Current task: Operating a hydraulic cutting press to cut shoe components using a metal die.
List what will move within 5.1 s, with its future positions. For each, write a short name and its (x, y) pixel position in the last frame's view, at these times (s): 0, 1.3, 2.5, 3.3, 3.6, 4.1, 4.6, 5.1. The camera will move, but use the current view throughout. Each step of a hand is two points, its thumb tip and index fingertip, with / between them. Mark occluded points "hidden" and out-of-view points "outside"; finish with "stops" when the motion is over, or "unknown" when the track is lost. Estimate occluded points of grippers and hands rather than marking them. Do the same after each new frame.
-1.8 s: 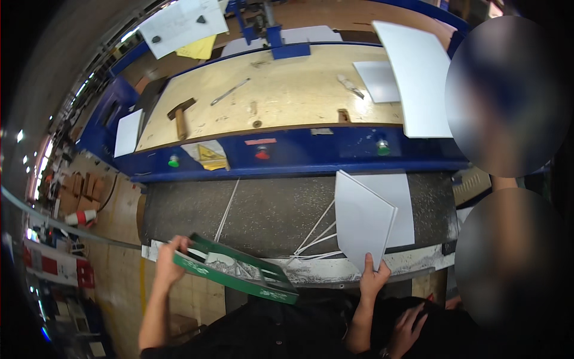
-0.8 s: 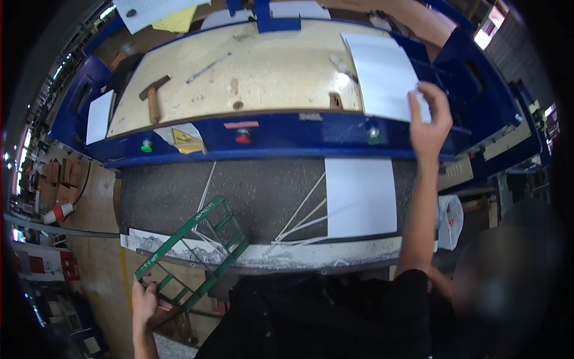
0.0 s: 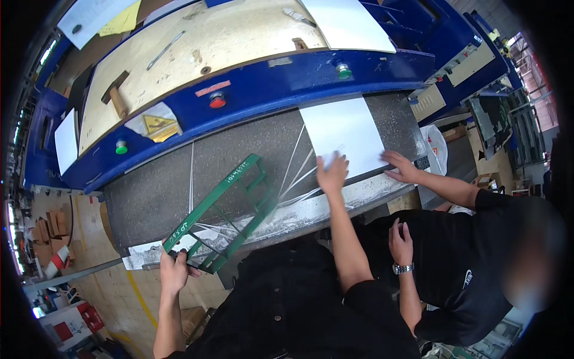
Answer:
green metal cutting die: (222, 214) (252, 192) (355, 156) (353, 150) (351, 150) (354, 151) (353, 150) (353, 145)
large white material sheet: (342, 136) (332, 114) stops
bunch of thin white scrap strips: (296, 175) (271, 226) (240, 216) stops
left hand: (180, 253)/(176, 241) (200, 233)/(196, 218) (342, 196)/(323, 176) (337, 186)/(323, 170) (339, 185)/(326, 169) (339, 186)/(325, 170) (336, 185)/(325, 168) (335, 181)/(323, 167)
right hand: (315, 164)/(333, 152) (269, 259)/(254, 246) (382, 176)/(391, 155) (384, 180)/(377, 171) (390, 186)/(381, 180) (378, 170)/(392, 151) (378, 170)/(392, 153) (378, 164)/(394, 146)

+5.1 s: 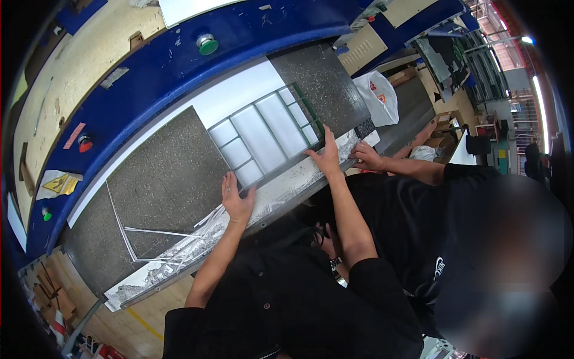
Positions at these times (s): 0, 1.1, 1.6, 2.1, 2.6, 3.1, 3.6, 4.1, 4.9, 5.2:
dark sliding cutting table: (202, 171) (202, 171) (202, 171) (202, 171) (202, 171) (202, 171) (202, 171) (202, 171) (202, 171) (192, 185)
left hand: (253, 185)/(232, 172) (249, 195)/(229, 182) (244, 196)/(224, 183) (245, 196)/(229, 185) (244, 196)/(228, 185) (244, 197)/(229, 186) (245, 199)/(230, 189) (244, 197)/(239, 187) (245, 202)/(242, 194) (240, 207)/(230, 191)
right hand: (306, 150)/(325, 123) (307, 160)/(321, 133) (301, 158)/(316, 132) (303, 159)/(320, 133) (303, 158)/(319, 133) (304, 158)/(319, 134) (307, 160)/(322, 137) (308, 156)/(315, 148) (311, 160)/(316, 150) (310, 164)/(318, 145)

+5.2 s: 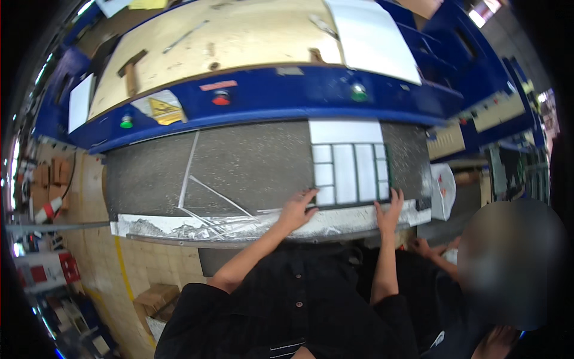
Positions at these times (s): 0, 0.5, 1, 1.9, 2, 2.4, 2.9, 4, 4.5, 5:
green metal cutting die: (351, 174) (365, 117) (365, 117) (365, 117) (365, 117) (365, 117) (351, 149) (351, 158) (346, 161) (360, 160)
white rectangular cut piece: hidden hidden hidden hidden hidden (364, 124) (364, 124) (364, 124) (364, 124) (328, 155)
dark sliding cutting table: (267, 178) (273, 159) (274, 143) (270, 135) (268, 136) (270, 148) (268, 181) stops
left hand: (315, 207)/(315, 191) (287, 90)/(274, 65) (363, 88)/(349, 49) (360, 101)/(357, 50) (359, 100)/(358, 50) (356, 97)/(356, 55) (326, 176)/(324, 175) (330, 194)/(331, 194) (318, 193)/(320, 191) (313, 161)/(307, 156)
right hand: (376, 202)/(389, 190) (330, 204)/(332, 195) (331, 168)/(330, 158) (329, 167)/(331, 154) (329, 167)/(331, 154) (329, 181)/(332, 171) (352, 179)/(352, 174) (351, 167)/(360, 159) (313, 169)/(349, 149) (336, 168)/(355, 144)

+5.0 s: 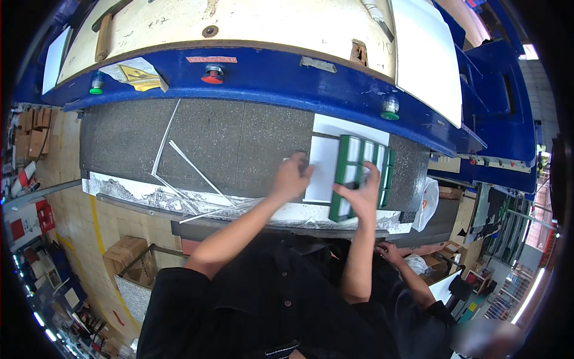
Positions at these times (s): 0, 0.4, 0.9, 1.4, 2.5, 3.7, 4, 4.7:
green metal cutting die: (361, 178) (381, 189) (380, 248) (287, 262) (275, 250) (347, 221) (338, 200) (121, 183)
white rectangular cut piece: (330, 171) (350, 172) (359, 228) (274, 248) (261, 235) (437, 36) (433, 41) (433, 41)
left hand: (310, 167)/(304, 158) (333, 168)/(328, 160) (343, 236)/(345, 212) (291, 291)/(281, 235) (279, 227)/(278, 207) (427, 4)/outside (418, 110)/(424, 81) (131, 224)/(129, 219)
right hand: (335, 186)/(363, 164) (374, 198)/(386, 171) (355, 277)/(372, 234) (298, 267)/(293, 231) (276, 250)/(278, 225) (338, 189)/(336, 188) (326, 174)/(324, 170) (120, 148)/(126, 155)

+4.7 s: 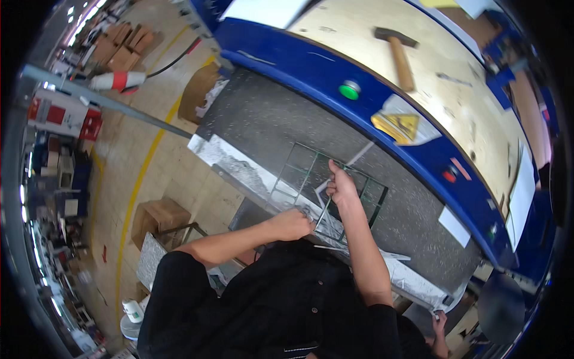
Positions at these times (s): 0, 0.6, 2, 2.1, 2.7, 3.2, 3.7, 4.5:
green metal cutting die: (328, 193) (238, 118) (281, 134) (281, 134) (237, 112) (232, 112) (241, 129) (237, 126)
large white material sheet: (455, 226) (455, 226) (383, 173) (384, 173) (386, 193) (374, 185) stops
bunch of thin white scrap strips: (327, 202) (338, 211) (356, 213) (356, 213) (356, 213) (341, 227) (358, 229) (396, 260)
left hand: (307, 232)/(305, 226) (247, 145)/(242, 145) (302, 194)/(298, 185) (288, 184)/(284, 173) (227, 140)/(220, 140) (216, 130)/(211, 130) (269, 153)/(265, 149) (371, 189)/(374, 169)
right hand: (330, 159)/(332, 168) (319, 208)/(320, 203) (452, 257)/(445, 262) (453, 259)/(446, 265) (332, 181)/(356, 190) (303, 240)/(326, 229) (357, 216)/(357, 221) (391, 267)/(390, 267)

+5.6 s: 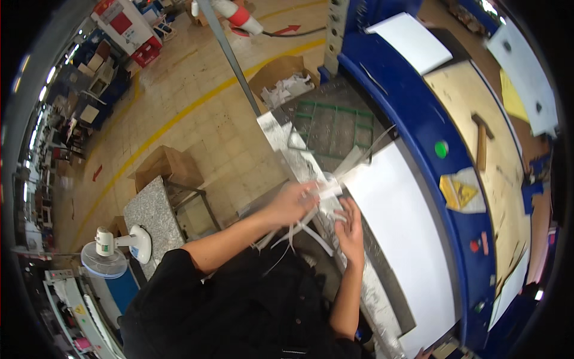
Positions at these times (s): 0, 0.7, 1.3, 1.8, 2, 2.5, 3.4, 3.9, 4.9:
green metal cutting die: (334, 131) (334, 131) (335, 126) (344, 127) (365, 145) (393, 187) (381, 176) (378, 183) (379, 181)
bunch of thin white scrap strips: (321, 196) (263, 11) hidden hidden hidden hidden hidden hidden hidden
left hand: (315, 198)/(321, 184) (270, 24)/(267, 21) (310, 82)/(304, 69) (324, 146)/(322, 123) (344, 152)/(357, 130) (383, 166)/(388, 152) (357, 170)/(366, 142) (349, 173)/(359, 151) (350, 174)/(359, 153)
right hand: (335, 220)/(348, 199) (327, 167)/(333, 165) (360, 177)/(368, 178) (369, 153)/(374, 153) (380, 184)/(388, 185) (386, 224)/(397, 221) (378, 201)/(380, 201) (371, 205)/(374, 204) (373, 207)/(376, 206)

